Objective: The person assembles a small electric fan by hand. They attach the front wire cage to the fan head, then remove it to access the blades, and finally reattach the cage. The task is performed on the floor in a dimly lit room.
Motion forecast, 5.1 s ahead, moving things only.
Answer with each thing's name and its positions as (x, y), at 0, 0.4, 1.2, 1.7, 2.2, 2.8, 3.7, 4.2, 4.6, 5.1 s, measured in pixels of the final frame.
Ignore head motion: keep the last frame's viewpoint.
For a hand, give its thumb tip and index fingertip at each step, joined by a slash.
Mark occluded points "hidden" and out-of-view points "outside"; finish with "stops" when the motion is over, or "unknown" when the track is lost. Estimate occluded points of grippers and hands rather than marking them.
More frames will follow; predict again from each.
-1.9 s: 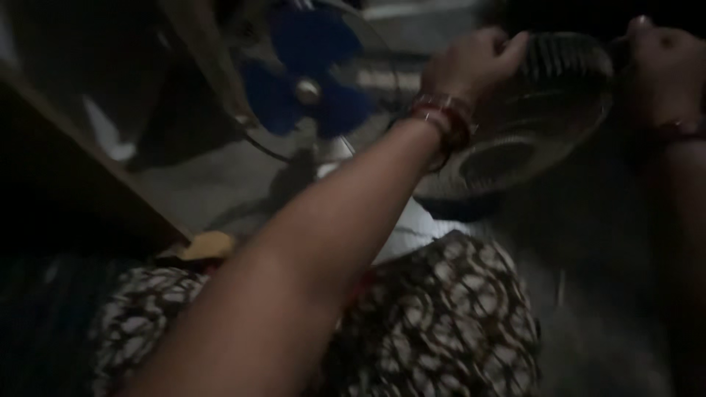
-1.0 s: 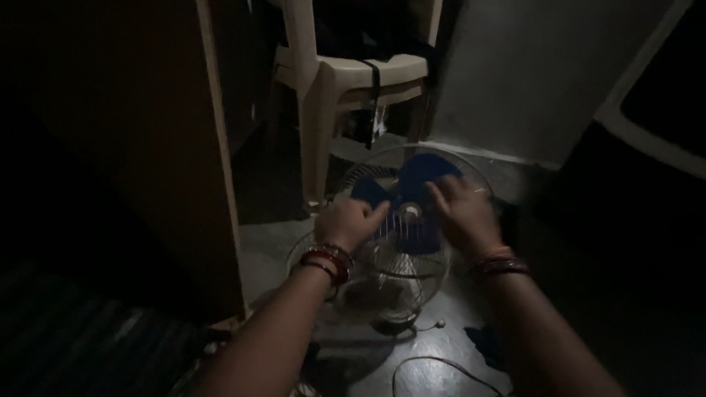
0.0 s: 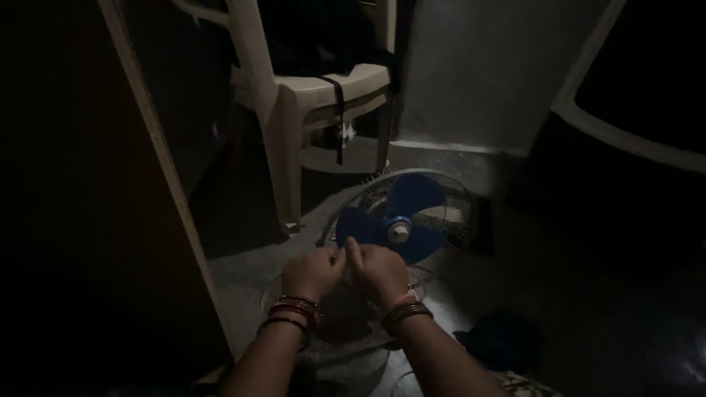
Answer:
front wire fan cage: (342, 303) (357, 310) (352, 297) (350, 293) (380, 274) (414, 232) (410, 215) (406, 222) (403, 225) (405, 230)
left hand: (342, 250)/(334, 265) (332, 250)/(330, 273) (337, 237)/(330, 247) (347, 239)/(341, 250) (346, 218)/(344, 228) (333, 214)/(344, 226) (372, 232)/(336, 196) (369, 235)/(333, 201) (363, 241)/(328, 209) (367, 246)/(334, 217)
right hand: (350, 240)/(356, 267) (350, 248)/(359, 270) (353, 245)/(357, 254) (358, 240)/(363, 248) (472, 252)/(455, 259) (490, 241)/(475, 222) (477, 237)/(464, 223) (469, 240)/(455, 228) (467, 243)/(460, 229) (473, 251)/(468, 232)

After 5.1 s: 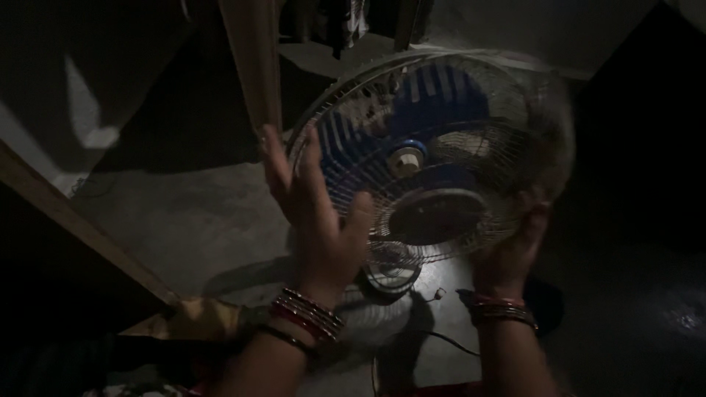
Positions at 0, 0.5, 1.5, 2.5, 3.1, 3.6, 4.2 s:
front wire fan cage: (432, 168) (436, 151) (432, 158) (422, 189) (412, 203) (389, 203) (395, 208)
left hand: (365, 190)/(309, 133) (360, 170)/(310, 112) (357, 177)/(306, 127) (362, 200)/(309, 164) (362, 205)/(299, 165) (349, 205)/(298, 165) (343, 200)/(283, 172)
right hand: (543, 212)/(527, 178) (530, 202)/(519, 173) (521, 206)/(522, 178) (519, 212)/(489, 200) (527, 215)/(543, 198) (421, 40)/(441, 17) (427, 101)/(471, 26)

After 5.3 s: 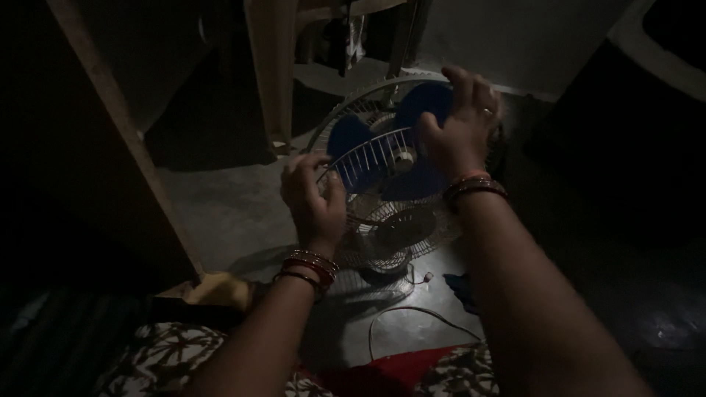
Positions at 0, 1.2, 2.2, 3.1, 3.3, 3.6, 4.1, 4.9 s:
front wire fan cage: (395, 204) (394, 232) (413, 178) (418, 137) (416, 130) (413, 140) (416, 133) (412, 139)
table fan with blue blades: (403, 162) (393, 167) (405, 163) (399, 145) stops
left hand: (337, 172)/(332, 162) (405, 123)/(408, 76) (439, 103)/(414, 71) (297, 107)/(316, 105) (302, 106)/(313, 105) (307, 115)/(303, 111) (315, 119)/(311, 104) (349, 137)/(319, 104)
right hand: (431, 126)/(446, 76) (439, 161)/(438, 187) (512, 137)/(497, 156) (504, 134)/(503, 131) (503, 139)/(506, 130) (497, 139)/(503, 124) (494, 142)/(500, 117) (492, 146)/(500, 124)

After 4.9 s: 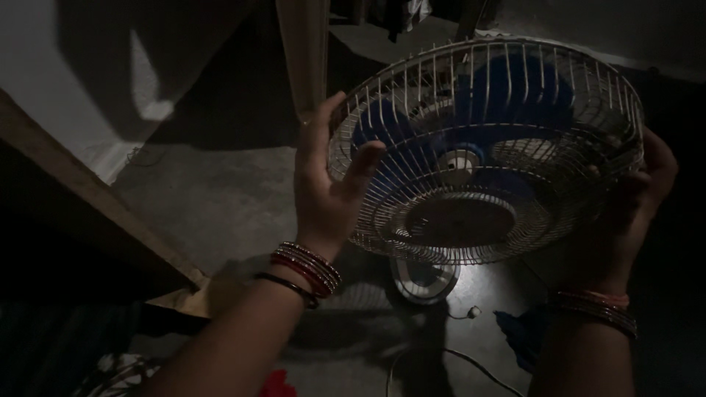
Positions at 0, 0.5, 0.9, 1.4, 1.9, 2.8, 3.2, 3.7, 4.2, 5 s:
front wire fan cage: (480, 158) (478, 167) (480, 184) (450, 195) (446, 197) (444, 187) (451, 175) (465, 173) (473, 167) (475, 164)
table fan with blue blades: (458, 168) (458, 168) (458, 168) (433, 181) (433, 178) (437, 172) (441, 166) (459, 161) stops
left hand: (377, 156)/(341, 96) (373, 164)/(329, 104) (366, 173)/(330, 125) (344, 177)/(318, 115) (346, 178)/(314, 113) (361, 174)/(329, 123) (384, 177)/(349, 83) (400, 168)/(356, 80) (406, 159)/(344, 81) (391, 160)/(346, 80)
right hand: (622, 181)/(635, 138) (655, 173)/(640, 128) (705, 113)/(661, 90) (537, 48)/(521, 53) (529, 48)/(520, 54) (557, 45)/(539, 46) (553, 45)/(535, 55) (672, 170)/(634, 161) (599, 203)/(592, 173) (610, 223)/(612, 186)

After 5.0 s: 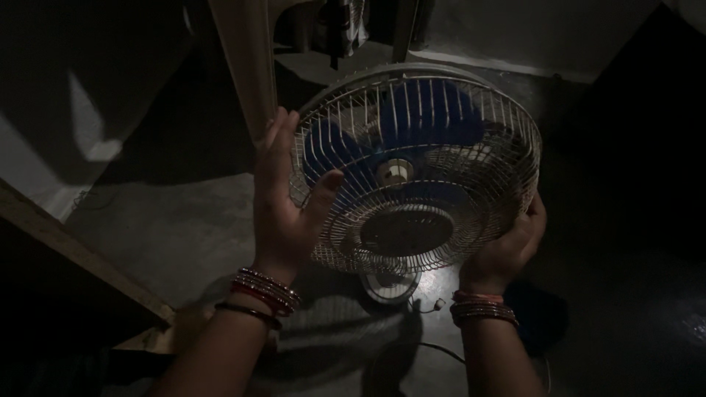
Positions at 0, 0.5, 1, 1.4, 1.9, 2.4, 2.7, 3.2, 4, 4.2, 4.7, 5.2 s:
front wire fan cage: (414, 179) (415, 178) (412, 183) (411, 178) (413, 181) (412, 174) (411, 176) (414, 175) (394, 189) (391, 192) (394, 200) (399, 199)
table fan with blue blades: (395, 175) (395, 175) (395, 175) (395, 175) (395, 175) (395, 175) (395, 175) (395, 175) (395, 175) (391, 185) (388, 195) (390, 195)
left hand: (339, 183)/(293, 119) (337, 182)/(293, 117) (336, 175)/(294, 116) (336, 173)/(293, 115) (339, 173)/(297, 117) (331, 166)/(287, 114) (336, 170)/(291, 114) (334, 170)/(295, 119) (332, 179)/(288, 122) (328, 177)/(284, 123) (348, 194)/(299, 125) (359, 211)/(302, 134)
right hand: (527, 215)/(528, 184) (530, 213)/(534, 183) (523, 214)/(530, 186) (522, 214)/(527, 186) (522, 213)/(522, 182) (533, 208)/(526, 175) (527, 208)/(524, 175) (544, 191)/(534, 158) (438, 48)/(437, 48) (380, 63)/(392, 84) (385, 72)/(397, 82) (403, 73)/(405, 87)

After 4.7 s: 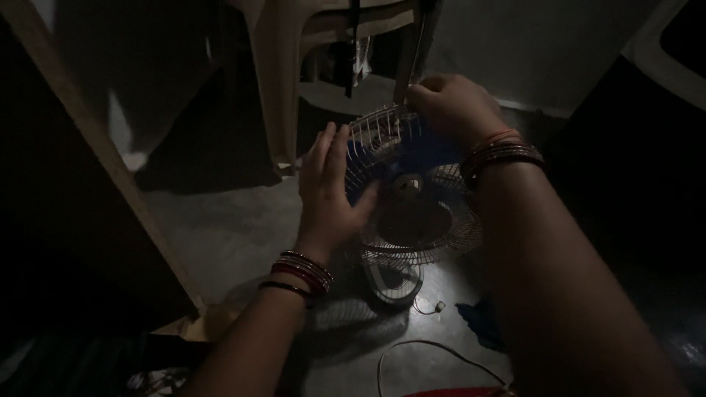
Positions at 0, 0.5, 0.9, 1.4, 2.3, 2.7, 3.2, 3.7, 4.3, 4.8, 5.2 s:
left hand: (375, 184)/(343, 125) (383, 199)/(347, 131) (374, 200)/(347, 134) (385, 198)/(349, 135) (408, 118)/(377, 81) (428, 87)/(409, 126) (409, 94)/(405, 108) (419, 92)/(412, 114) (447, 104)/(425, 103) (451, 128)/(423, 105) (450, 136)/(429, 112)
right hand: (410, 88)/(416, 97) (424, 89)/(422, 101) (412, 98)/(418, 97) (426, 92)/(420, 99) (416, 96)/(418, 107) (432, 88)/(435, 98) (445, 101)/(443, 109) (454, 97)/(455, 120) (451, 103)/(443, 106) (448, 106)/(445, 121) (456, 103)/(453, 120)

